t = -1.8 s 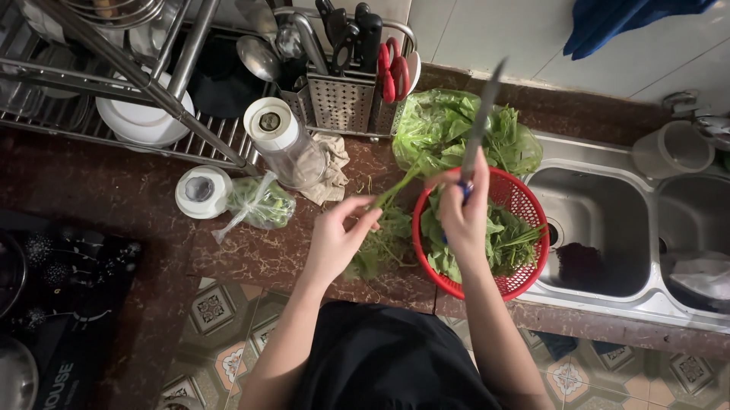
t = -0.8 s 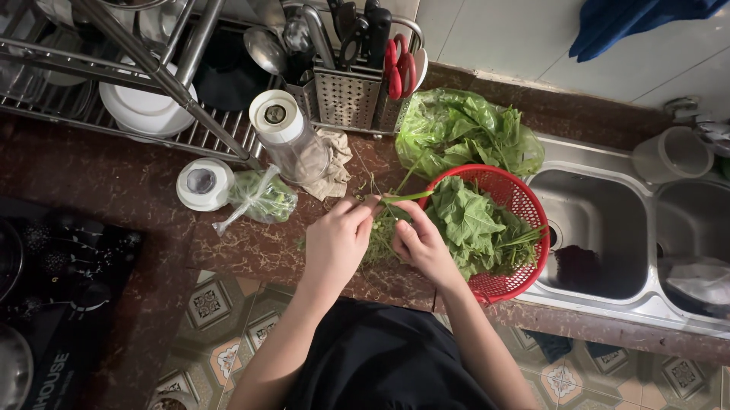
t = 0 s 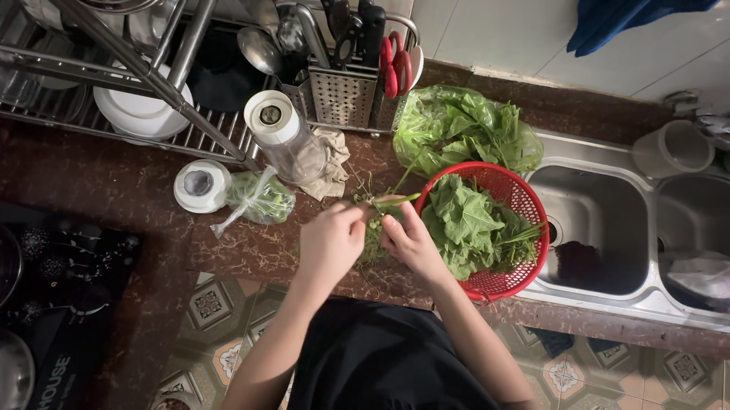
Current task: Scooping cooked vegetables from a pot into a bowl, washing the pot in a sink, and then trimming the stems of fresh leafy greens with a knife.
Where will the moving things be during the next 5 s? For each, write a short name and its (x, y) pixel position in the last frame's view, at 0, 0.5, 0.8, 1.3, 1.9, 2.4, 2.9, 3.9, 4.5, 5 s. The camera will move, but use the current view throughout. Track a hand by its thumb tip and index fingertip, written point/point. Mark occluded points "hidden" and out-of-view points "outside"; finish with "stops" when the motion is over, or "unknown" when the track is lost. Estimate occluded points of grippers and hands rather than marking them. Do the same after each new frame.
knife with blue handle: (382, 212) (375, 207) (381, 191) (427, 174) (429, 177) (421, 183) (448, 174) (391, 197) (399, 199) (398, 200)
leafy green stem: (381, 204) (374, 199) (355, 208) (375, 208) (377, 202) (383, 206) (327, 195) (367, 203) (356, 201) (362, 201)
left hand: (361, 216)/(365, 209) (358, 212)/(358, 211) (349, 214)/(353, 216) (369, 215)/(376, 207) (372, 207)/(377, 207) (378, 211)/(378, 217) (344, 199)/(344, 196) (354, 208)/(374, 191) (362, 206)/(377, 193) (375, 201)/(380, 195)
right hand: (387, 218)/(380, 202) (383, 219)/(375, 204) (380, 218)/(418, 174) (383, 206)/(422, 158) (388, 204)/(422, 160) (384, 206)/(419, 159) (424, 189)/(444, 151) (413, 225)/(402, 192) (415, 225)/(401, 214) (415, 206)/(392, 205)

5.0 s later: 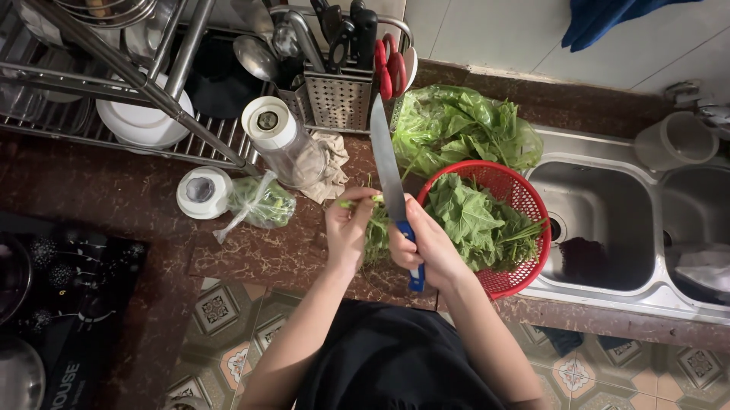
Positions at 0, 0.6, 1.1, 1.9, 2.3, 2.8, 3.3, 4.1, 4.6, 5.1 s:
knife with blue handle: (395, 199) (393, 204) (451, 188) (499, 205) (415, 196) (416, 213) (412, 220) (384, 199) (393, 195) (401, 196)
leafy green stem: (360, 204) (346, 182) (395, 233) (422, 206) (412, 201) (399, 202) (398, 212) (385, 209) (363, 203) (349, 189)
left hand: (373, 203)/(377, 196) (346, 186)/(351, 180) (399, 214)/(406, 214) (418, 211)/(422, 191) (401, 207)/(406, 195) (389, 211)/(392, 200) (395, 218)/(396, 208) (380, 213)/(377, 206) (367, 200)/(369, 188) (332, 192)/(331, 183)
right hand: (411, 204)/(389, 204) (402, 206)/(385, 207) (415, 217)/(453, 175) (514, 210)/(490, 190) (439, 222)/(428, 191) (419, 223)/(408, 198) (414, 224)/(408, 208) (400, 227)/(396, 206) (411, 200)/(393, 214) (407, 198)/(398, 195)

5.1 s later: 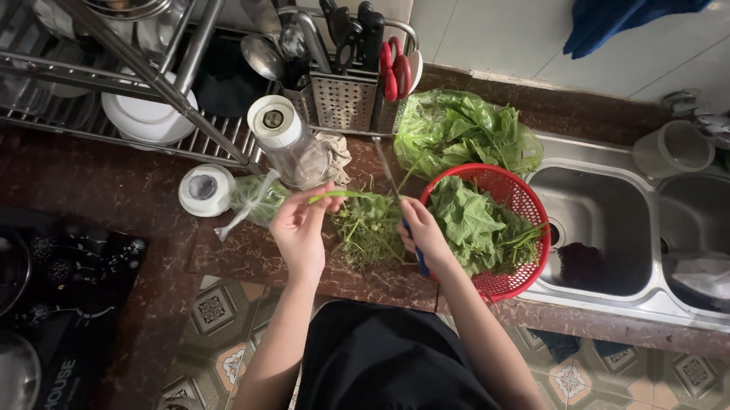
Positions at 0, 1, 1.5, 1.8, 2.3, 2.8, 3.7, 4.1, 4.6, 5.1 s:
knife with blue handle: (398, 203) (374, 217) (379, 210) (372, 210) (373, 201) (392, 209) (382, 206) (385, 213) (380, 206) (391, 191)
leafy green stem: (346, 196) (337, 184) (333, 185) (338, 185) (345, 191) (355, 192) (347, 180) (338, 182) (368, 190) (362, 200)
left hand: (328, 199)/(328, 190) (352, 196)/(359, 191) (362, 202)/(369, 191) (363, 201)/(371, 190) (362, 205)/(372, 191) (368, 207)/(373, 188) (352, 201)/(364, 184) (357, 200)/(365, 188) (359, 208)/(369, 195) (359, 207)/(362, 193)
right hand: (404, 204)/(395, 201) (399, 240)/(391, 196) (397, 233)/(384, 204) (393, 235)/(386, 198) (392, 227)/(393, 199) (402, 215)/(392, 204) (398, 224)/(381, 202) (393, 225)/(381, 207) (400, 215)/(379, 217) (405, 204)/(392, 200)

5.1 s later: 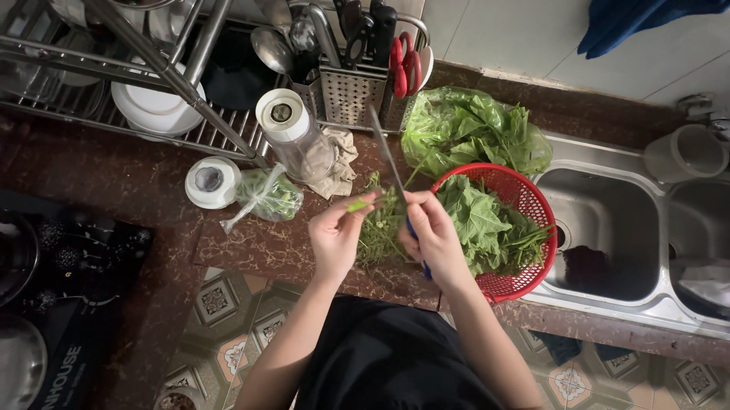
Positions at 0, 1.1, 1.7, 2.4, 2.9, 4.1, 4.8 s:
knife with blue handle: (400, 194) (390, 220) (396, 194) (399, 211) (384, 216) (373, 212) (399, 200)
leafy green stem: (371, 202) (355, 178) (373, 193) (318, 172) (343, 178) (343, 185) (323, 196)
left hand: (368, 209)/(371, 195) (358, 202)/(370, 197) (374, 208)/(378, 202) (327, 195)/(332, 191) (352, 198)/(360, 193) (370, 204)/(366, 204) (314, 184)/(317, 177)
right hand: (414, 207)/(401, 202) (406, 242)/(387, 213) (413, 219)/(402, 200) (397, 218)/(397, 216) (402, 241)/(397, 202) (397, 234)/(389, 216) (406, 203)/(396, 195)

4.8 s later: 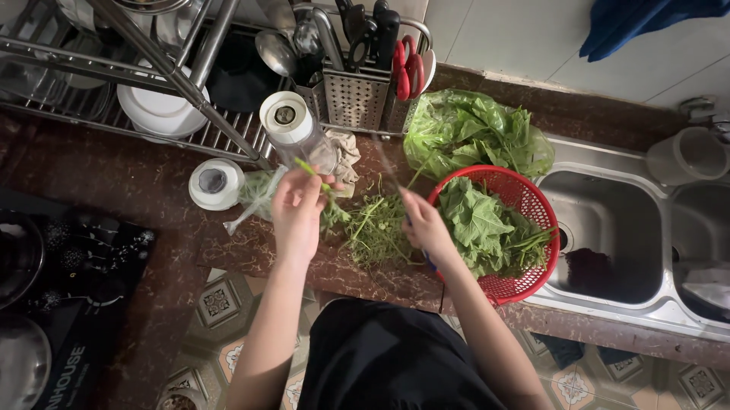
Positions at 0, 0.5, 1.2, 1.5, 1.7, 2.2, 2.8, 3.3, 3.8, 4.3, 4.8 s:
knife with blue handle: (399, 196) (404, 191) (393, 212) (385, 208) (384, 206) (416, 225) (436, 186) (426, 203) (433, 189) (441, 184) (446, 180)
leafy green stem: (324, 191) (358, 203) (389, 196) (390, 202) (391, 200) (373, 193) (390, 212) (388, 211) (383, 216) (347, 205) (379, 198)
left hand: (315, 178)/(318, 172) (353, 196)/(346, 159) (380, 207)/(382, 199) (377, 210)/(384, 204) (378, 209)/(386, 202) (363, 200)/(367, 196) (392, 213)/(394, 213) (389, 217)/(393, 216) (386, 219)/(390, 224) (356, 215)/(357, 205) (389, 204)/(391, 191)
right hand: (406, 199)/(396, 192) (411, 201)/(413, 173) (407, 230)/(400, 196) (403, 227)/(392, 203) (402, 225)/(392, 204) (397, 232)/(421, 190) (404, 212)/(428, 169) (406, 215)/(442, 162) (398, 217)/(424, 173) (420, 193)/(438, 150) (422, 193)/(456, 151)

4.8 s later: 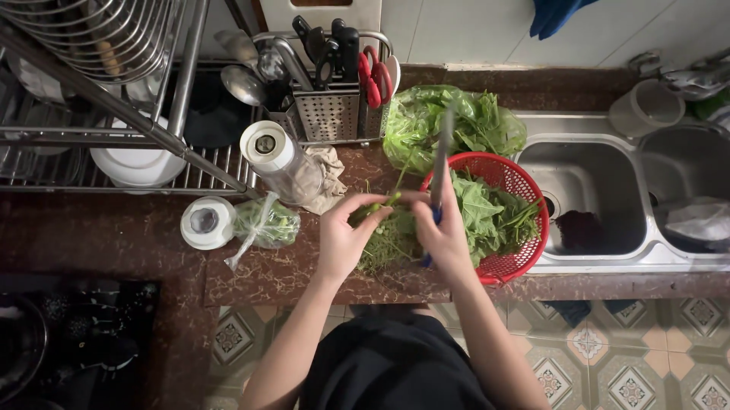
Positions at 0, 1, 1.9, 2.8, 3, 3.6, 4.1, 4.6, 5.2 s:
knife with blue handle: (439, 186) (404, 215) (414, 196) (418, 205) (394, 206) (395, 220) (404, 225) (403, 236) (390, 231)
leafy green stem: (376, 208) (338, 187) (373, 195) (364, 203) (367, 209) (373, 211) (328, 222) (325, 234) (339, 243)
left hand: (387, 213)/(387, 200) (374, 204)/(395, 195) (371, 196)/(374, 191) (379, 203)/(375, 195) (376, 205)/(374, 193) (369, 215)/(378, 209) (323, 207)/(324, 199) (319, 216)/(321, 211) (335, 221)/(337, 214)
right hand: (417, 200)/(445, 158) (422, 234)/(414, 205) (427, 203)/(409, 194) (427, 210)/(408, 190) (410, 227)/(396, 197) (410, 231)/(393, 217) (405, 216)/(396, 217) (394, 216)/(388, 219) (393, 218)/(395, 253)

